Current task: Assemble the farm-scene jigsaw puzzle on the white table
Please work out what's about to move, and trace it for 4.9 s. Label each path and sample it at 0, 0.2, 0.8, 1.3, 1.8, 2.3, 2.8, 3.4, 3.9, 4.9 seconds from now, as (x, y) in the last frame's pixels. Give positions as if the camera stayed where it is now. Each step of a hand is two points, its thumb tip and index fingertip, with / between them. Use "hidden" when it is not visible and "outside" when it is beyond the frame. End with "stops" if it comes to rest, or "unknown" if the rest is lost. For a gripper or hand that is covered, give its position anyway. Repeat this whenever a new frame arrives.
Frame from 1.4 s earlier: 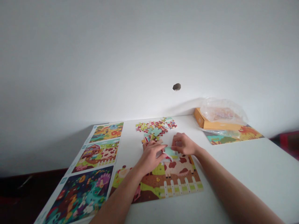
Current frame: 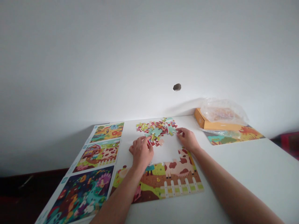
pink and brown cow-spotted puzzle piece: (159, 141) (159, 141) (161, 142) (161, 142) (161, 143) (163, 143) (163, 143) (161, 148) (161, 147) (163, 146)
left hand: (149, 145)/(151, 138) (154, 145)/(154, 138) (157, 148)/(160, 139) (159, 149)/(162, 144) (157, 146)/(159, 146) (154, 145)/(156, 143) (155, 144)/(156, 145) (152, 145)/(158, 143) (156, 146)/(158, 145) (161, 150)/(163, 143)
right hand: (179, 134)/(176, 130) (174, 137)/(173, 127) (167, 146)/(163, 138) (170, 141)/(165, 136) (174, 139)/(170, 135) (170, 142)/(166, 138) (171, 142)/(167, 139) (165, 153)/(161, 146) (166, 151)/(163, 143) (165, 148)/(167, 144)

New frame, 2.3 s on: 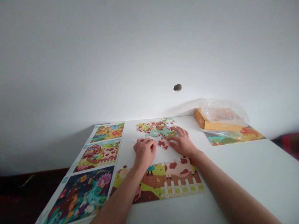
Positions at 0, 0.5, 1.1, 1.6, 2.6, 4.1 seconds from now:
left hand: (155, 145)/(157, 143) (156, 145)/(157, 146) (152, 145)/(159, 143) (156, 147)/(158, 146) (162, 150)/(163, 143) (160, 147)/(163, 144)
right hand: (170, 143)/(167, 139) (172, 142)/(167, 140) (166, 154)/(161, 146) (167, 151)/(163, 143) (166, 148)/(167, 144) (171, 143)/(175, 144)

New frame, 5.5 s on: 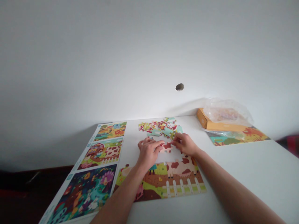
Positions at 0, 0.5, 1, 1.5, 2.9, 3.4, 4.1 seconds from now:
pink and brown cow-spotted puzzle piece: (167, 147) (166, 147) (171, 149) (172, 156) stops
left hand: (162, 147)/(165, 143) (162, 146)/(165, 143) (160, 143)/(163, 140) (173, 163)/(173, 151) (172, 163)/(176, 163) (172, 163)/(176, 163) (172, 165)/(174, 166)
right hand: (172, 143)/(175, 144) (175, 136)/(177, 139) (174, 146)/(173, 145) (177, 156)/(177, 153) (177, 155)/(177, 152) (178, 149)/(175, 145) (175, 157)/(174, 141)

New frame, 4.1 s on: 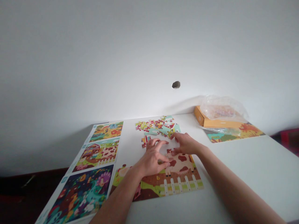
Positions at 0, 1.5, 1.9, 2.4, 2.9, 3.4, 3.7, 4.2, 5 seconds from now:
left hand: (170, 164)/(172, 164) (169, 159)/(171, 155) (167, 159)/(168, 149) (167, 160)/(168, 150) (163, 158)/(162, 162) (163, 158)/(162, 162) (163, 158)/(163, 162) (164, 161)/(163, 162) (161, 150)/(159, 156)
right hand: (173, 155)/(171, 140) (174, 159)/(173, 145) (168, 157)/(171, 148) (174, 149)/(176, 147) (182, 147)/(179, 147) (181, 146)/(180, 146) (181, 145)/(180, 146) (182, 144)/(185, 143) (184, 144)/(184, 141)

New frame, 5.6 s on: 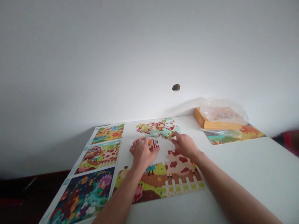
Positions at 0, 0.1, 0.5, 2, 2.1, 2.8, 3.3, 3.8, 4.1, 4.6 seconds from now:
pale blue and green puzzle piece with red edge: (177, 129) (177, 129) (177, 129) (177, 129) (177, 129) (177, 129) (176, 130) (175, 131) (173, 131) (161, 142)
lime green patterned puzzle piece: hidden hidden hidden (159, 139) (159, 140) (158, 142) (152, 142) stops
left hand: (156, 147)/(151, 141) (158, 148)/(152, 143) (158, 147)/(153, 148) (158, 148)/(159, 142) (156, 146)/(156, 141) (154, 146)/(156, 142) (149, 145)/(152, 140) (149, 146)/(154, 141) (151, 145)/(154, 141) (160, 148)/(159, 133)
right hand: (173, 139)/(173, 136) (171, 143)/(170, 138) (168, 148)/(167, 143) (167, 147)/(163, 142) (168, 145)/(164, 140) (170, 143)/(166, 142) (174, 137)/(174, 134) (176, 136)/(177, 131) (179, 132)/(178, 133) (169, 136)/(167, 141)

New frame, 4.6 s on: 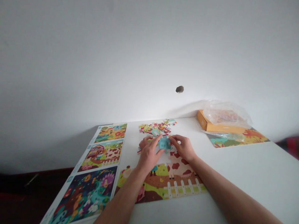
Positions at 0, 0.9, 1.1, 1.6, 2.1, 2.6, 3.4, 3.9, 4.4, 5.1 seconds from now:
lime green patterned puzzle piece: (155, 142) (155, 142) hidden hidden hidden hidden hidden (155, 142) (154, 140) (164, 143)
red barn-window puzzle piece: hidden hidden hidden (174, 137) (174, 137) (174, 137) (163, 143) (164, 142) (164, 142) hidden
left hand: (162, 149)/(161, 134) (154, 145)/(158, 140) (157, 146)/(161, 146) (159, 147)/(160, 144) (158, 147)/(160, 143) (159, 148)/(160, 143) (159, 148)/(160, 141) (153, 146)/(153, 139) (151, 144)/(154, 140) (152, 149)/(159, 140)
right hand: (172, 138)/(169, 142) (172, 143)/(170, 143) (174, 144)/(169, 146) (177, 141)/(174, 134) (178, 140)/(175, 135) (176, 141)/(175, 135) (169, 143)/(167, 141) (167, 150)/(165, 143) (168, 148)/(166, 142) (168, 148)/(166, 141)

